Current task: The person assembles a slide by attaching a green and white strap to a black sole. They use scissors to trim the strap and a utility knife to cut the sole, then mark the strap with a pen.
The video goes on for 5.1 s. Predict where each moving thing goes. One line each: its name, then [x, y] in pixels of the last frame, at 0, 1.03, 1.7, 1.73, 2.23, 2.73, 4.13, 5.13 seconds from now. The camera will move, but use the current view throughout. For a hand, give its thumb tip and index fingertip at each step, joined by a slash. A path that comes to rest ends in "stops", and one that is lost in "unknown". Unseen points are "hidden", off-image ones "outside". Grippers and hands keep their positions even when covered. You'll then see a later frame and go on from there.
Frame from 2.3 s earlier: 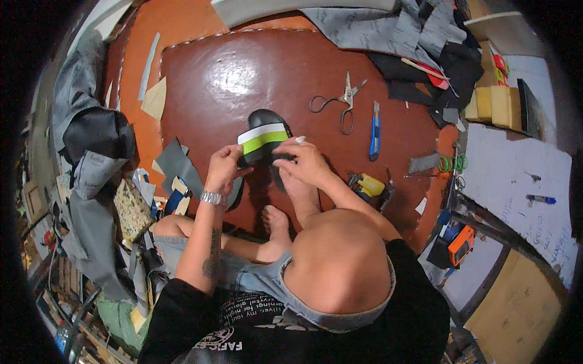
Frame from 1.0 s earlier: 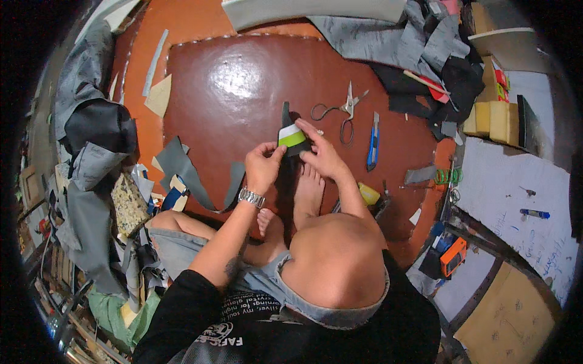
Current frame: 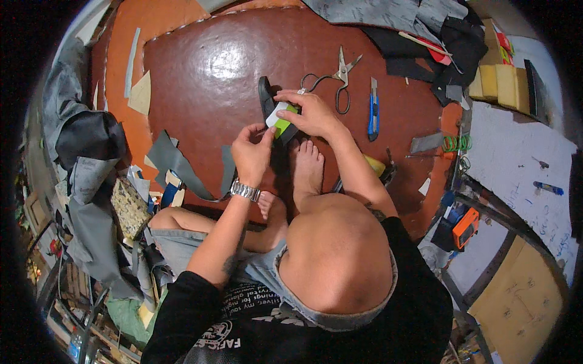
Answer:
left hand: [270, 127]/[264, 127] [256, 117]/[256, 118] [254, 113]/[252, 107] [255, 115]/[252, 107] [261, 119]/[257, 104] [264, 121]/[259, 118] [269, 125]/[267, 103] [259, 126]/[253, 107]
right hand: [281, 114]/[278, 100] [276, 101]/[276, 96] [266, 99]/[269, 92] [266, 99]/[268, 91] [267, 121]/[270, 91] [270, 104]/[274, 92] [270, 105]/[271, 92] [263, 104]/[265, 94]

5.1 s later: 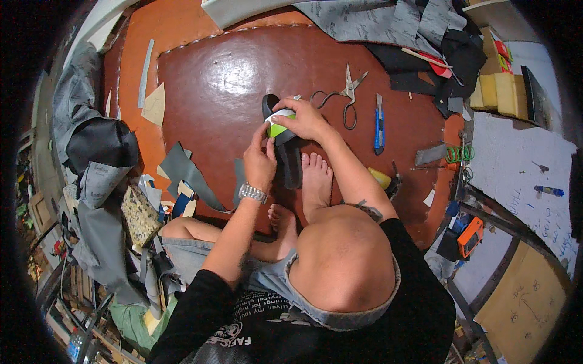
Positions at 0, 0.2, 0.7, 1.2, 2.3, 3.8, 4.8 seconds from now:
black slide sandal with green and white strap: [282, 136] [281, 132] [269, 142] [271, 141] [302, 133] [310, 133] [301, 146]
left hand: [271, 140]/[265, 122] [286, 145]/[267, 121] [269, 157]/[250, 125] [272, 157]/[249, 124] [291, 152]/[283, 118] [281, 155]/[291, 121] [281, 141]/[275, 123]
right hand: [274, 120]/[276, 110] [273, 120]/[275, 110] [328, 122]/[335, 117] [290, 155]/[294, 131] [296, 159]/[305, 155] [278, 142]/[279, 154] [371, 178]/[375, 168]

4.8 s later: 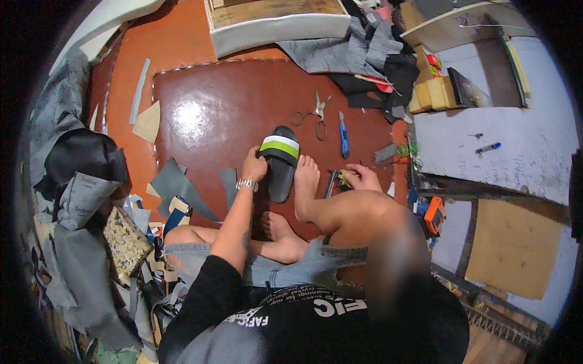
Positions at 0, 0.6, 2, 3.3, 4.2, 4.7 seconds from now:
black slide sandal with green and white strap: [281, 161] [273, 163] [298, 141] stops
large metal scissors: [317, 113] [316, 112] [322, 165] [306, 178] stops
left hand: [264, 158]/[256, 144] [263, 152]/[258, 150] [282, 157]/[282, 160] [288, 166]/[286, 164] stops
right hand: [346, 174]/[347, 167] [296, 119]/[323, 115] [320, 178]/[313, 178] [305, 190]/[307, 191] stops

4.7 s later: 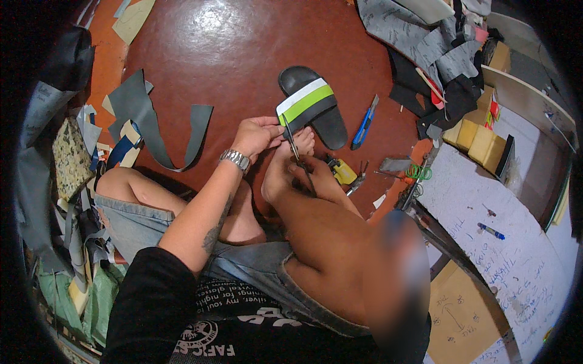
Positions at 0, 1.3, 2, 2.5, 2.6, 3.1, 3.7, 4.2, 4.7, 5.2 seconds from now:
black slide sandal with green and white strap: [312, 106] [302, 87] [299, 90] [302, 85] [301, 84] [308, 101] [304, 105] [305, 104] [305, 103] [301, 101]
large metal scissors: [296, 155] [379, 112] stops
left hand: [282, 127]/[282, 123] [290, 84]/[286, 87] [287, 80]/[281, 78] [293, 85]/[286, 72] [293, 97]/[290, 73] [286, 110]/[295, 83] [288, 97]/[283, 98] [292, 96]/[285, 100] [295, 94]/[284, 97] [286, 99]/[282, 95]
right hand: [290, 169]/[291, 162] [276, 109]/[291, 105] [310, 83]/[316, 69] [313, 75]/[320, 74] [313, 79]/[321, 78] [325, 96]/[332, 94] [322, 94]/[326, 93] [320, 92]/[325, 92] [316, 90]/[325, 93] [315, 86]/[325, 89]

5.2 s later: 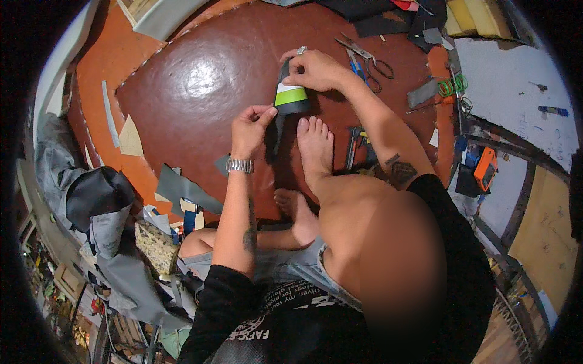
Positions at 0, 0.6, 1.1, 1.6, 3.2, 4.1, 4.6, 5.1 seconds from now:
black slide sandal with green and white strap: [287, 103] [286, 103] [286, 103] [287, 103] [254, 112] [252, 92] [264, 96] [265, 99]
large metal scissors: [368, 58] [368, 58] [368, 58] [368, 58] [368, 58] [366, 59] [332, 109] [284, 153]
left hand: [274, 111]/[271, 109] [274, 115]/[274, 89] [274, 115]/[275, 90] [274, 113]/[274, 87] [269, 133]/[229, 105] [268, 104]/[227, 97] [250, 110]/[248, 111] [247, 133]/[248, 128]
right hand: [285, 84]/[299, 78] [285, 83]/[297, 76] [286, 82]/[298, 76] [285, 80]/[299, 75] [342, 109]/[353, 92] [374, 83]/[382, 66] [333, 144]/[331, 128] [301, 178]/[303, 173]

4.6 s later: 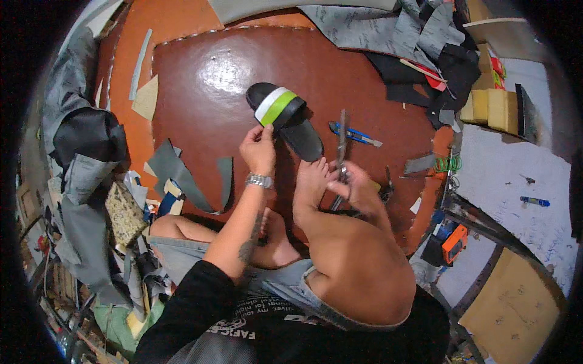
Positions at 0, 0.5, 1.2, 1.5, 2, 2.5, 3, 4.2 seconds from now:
large metal scissors: [342, 153] [279, 175] [271, 173] [273, 173] [276, 173] [275, 171] stops
left hand: [269, 125]/[266, 125] [258, 144]/[259, 140] [264, 152]/[264, 148] stops
right hand: [330, 183]/[333, 168] [290, 203]/[292, 200] [283, 194]/[290, 188] [284, 193]/[292, 187] [289, 190]/[296, 185] [289, 192]/[298, 185] [289, 191]/[300, 184] [282, 186]/[293, 185]

